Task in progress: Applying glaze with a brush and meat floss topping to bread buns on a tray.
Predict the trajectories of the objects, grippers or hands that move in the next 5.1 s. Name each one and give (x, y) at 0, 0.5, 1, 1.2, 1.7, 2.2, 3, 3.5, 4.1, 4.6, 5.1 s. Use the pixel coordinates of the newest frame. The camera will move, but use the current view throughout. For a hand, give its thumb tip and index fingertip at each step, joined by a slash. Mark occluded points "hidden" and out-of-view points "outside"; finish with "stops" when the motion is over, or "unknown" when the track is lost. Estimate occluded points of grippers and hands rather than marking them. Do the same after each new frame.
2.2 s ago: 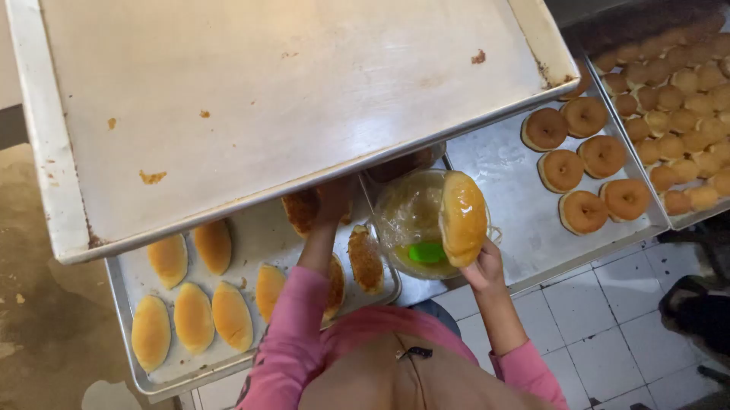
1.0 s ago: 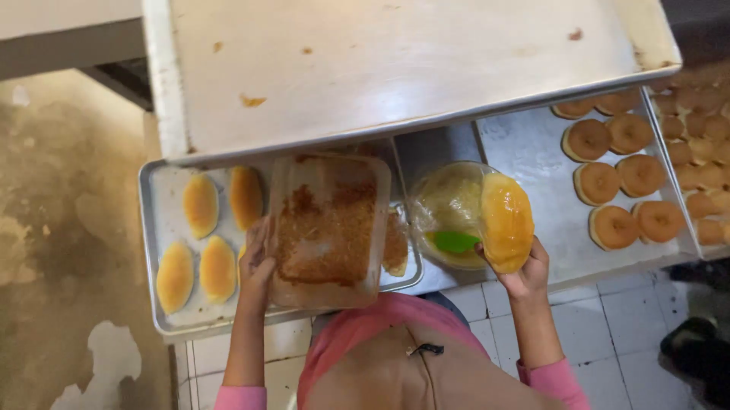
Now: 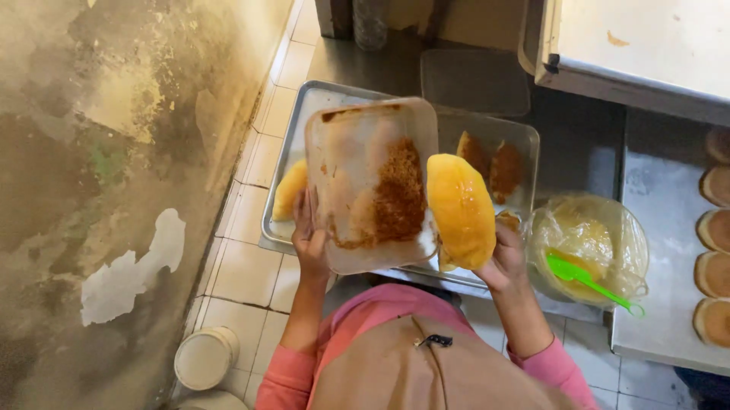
oval bread bun: (461, 211) (467, 197) (446, 183) (413, 186) (388, 188) (439, 180) (444, 189) (393, 178) (399, 171) (429, 177) (432, 158)
clear plastic meat floss container: (372, 184) (376, 179) (394, 177) (393, 178) (399, 171) (410, 173) (416, 181) (417, 177) (414, 169) (383, 176) (305, 181)
left hand: (328, 233)/(301, 191) (333, 226)/(312, 184) (344, 221)/(322, 172) (352, 216)/(332, 166) (364, 211)/(344, 157) (368, 209)/(354, 156) (373, 212)/(360, 159) (378, 212)/(366, 160) (377, 210)/(361, 155) (345, 212)/(324, 164) (282, 226)/(248, 188)
right hand: (490, 221)/(469, 211) (495, 213)/(478, 199) (478, 200)/(471, 182) (440, 193)/(440, 187) (401, 224)/(398, 214) (455, 175)/(459, 172) (456, 176)/(453, 171) (403, 211)/(404, 204) (396, 207)/(395, 201) (459, 176)/(455, 171) (454, 167)/(443, 161)

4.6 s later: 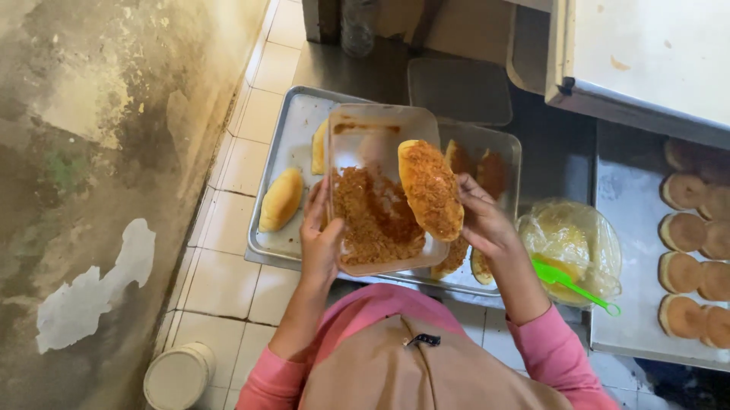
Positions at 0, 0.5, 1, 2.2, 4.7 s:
oval bread bun: (430, 189) (429, 168) (368, 204) (415, 150) (421, 162)
clear plastic meat floss container: (384, 189) (301, 193) (372, 189) (309, 194) (485, 82)
left hand: (346, 227)/(325, 176) (278, 241)/(241, 200) (335, 232)/(310, 182) (281, 241)/(248, 198) (450, 6)/outside
right hand: (460, 189)/(455, 184) (451, 178)/(440, 171) (384, 207)/(385, 201) (431, 156)/(428, 150) (609, 290)/(610, 280)

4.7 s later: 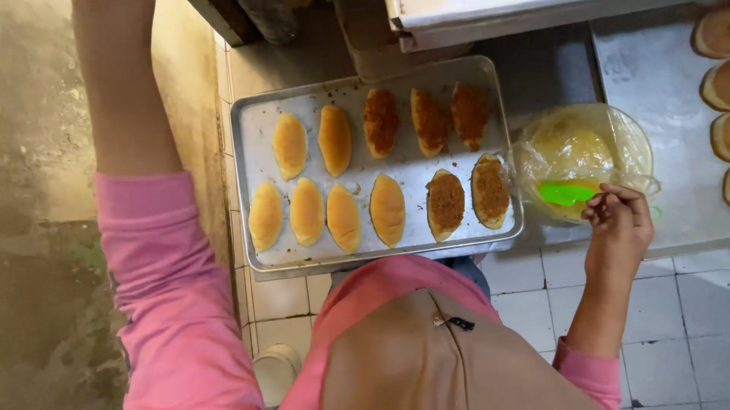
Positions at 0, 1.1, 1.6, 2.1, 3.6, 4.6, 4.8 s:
oval bread bun: (388, 210) (388, 210) (388, 210) (388, 210) (388, 210) (411, 224) (420, 233)
left hand: outside (283, 1)/outside unknown
right hand: (614, 198)/(610, 187) (564, 201)/(558, 194) (533, 185)/(525, 177) (524, 191)/(516, 181) (513, 200)/(508, 190) (430, 212)/(432, 199) (422, 215)/(434, 195)

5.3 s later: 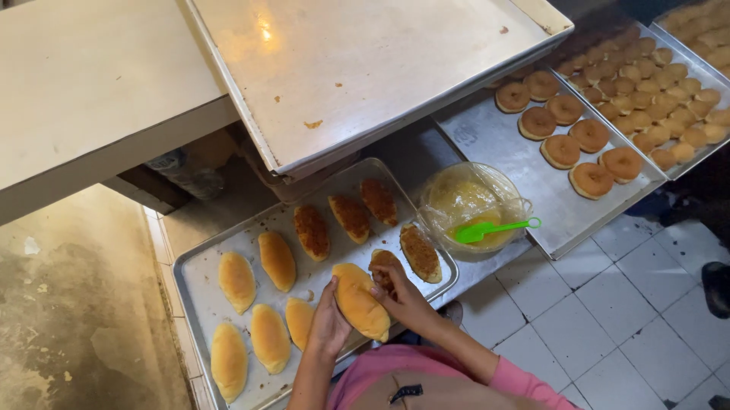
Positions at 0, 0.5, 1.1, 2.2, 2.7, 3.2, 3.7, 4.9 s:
green plastic spatula: (488, 229) (488, 229) (488, 229) (482, 224) (490, 221) (481, 233) (490, 230) (519, 176)
oval bread bun: (360, 301) (348, 283) (336, 278) (422, 236) (425, 212) (424, 215) (425, 209) (471, 190)
left hand: (332, 281)/(351, 277) (319, 274)/(339, 264) (305, 269)/(325, 256) (404, 212)/(421, 215) (414, 187)/(430, 193) (412, 190)/(429, 196) (414, 186)/(428, 190) (453, 178)/(472, 173)
right hand: (372, 290)/(372, 269) (390, 282)/(381, 277) (376, 313)/(371, 291) (507, 223)/(505, 216) (512, 225)/(504, 224) (504, 239)/(498, 238) (515, 232)/(508, 231) (542, 201)/(533, 187)

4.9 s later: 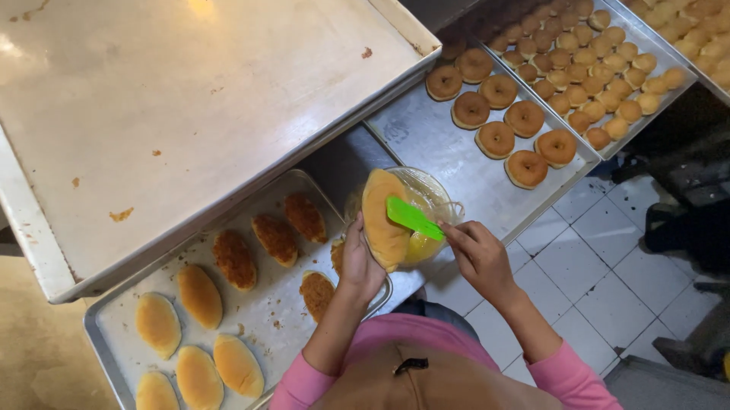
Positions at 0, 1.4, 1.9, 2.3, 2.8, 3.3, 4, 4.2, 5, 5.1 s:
green plastic spatula: (415, 220) (414, 251) (408, 245) (418, 210) (416, 233) (409, 268) (407, 258) (402, 229) (399, 242) (401, 257)
left hand: (358, 215)/(383, 203) (354, 218)/(383, 210) (354, 223)/(383, 211) (365, 229)/(384, 214) (367, 233)/(381, 215) (367, 231)/(380, 215) (358, 225)/(388, 216) (361, 226)/(391, 220) (363, 228)/(382, 216) (361, 226)/(380, 215)
right hand: (450, 237)/(438, 224) (457, 253)/(442, 246) (454, 253)/(436, 243) (463, 228)/(444, 215) (465, 242)/(445, 232) (465, 256)/(444, 253) (456, 258)/(435, 252) (456, 235)/(437, 225) (454, 237)/(438, 233) (455, 249)/(443, 248)

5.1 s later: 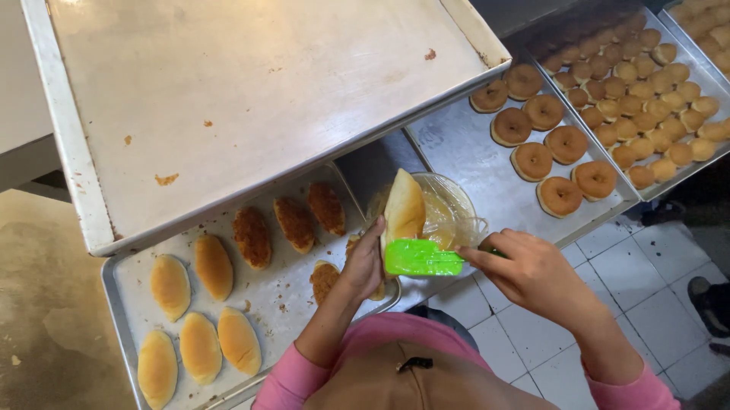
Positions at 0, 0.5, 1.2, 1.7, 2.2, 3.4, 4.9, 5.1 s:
green plastic spatula: (424, 259) (428, 233) (416, 263) (422, 234) (418, 240) (422, 248) (409, 273) (428, 262)
oval bread bun: (403, 221) (406, 222) (395, 212) (385, 207) (392, 210) (396, 213) (390, 212) (386, 213)
left hand: (380, 220)/(400, 211) (388, 224)/(405, 212) (369, 208)/(395, 203) (360, 198)/(390, 190) (364, 200)/(395, 191) (369, 209)/(396, 202) (371, 206)/(400, 189) (366, 206)/(396, 190)
right hand: (477, 259)/(464, 255) (479, 240)/(469, 233) (462, 262)/(453, 257) (456, 253)/(443, 239) (457, 251)/(445, 239) (471, 247)/(461, 242) (449, 288)/(440, 270) (460, 278)/(451, 261)

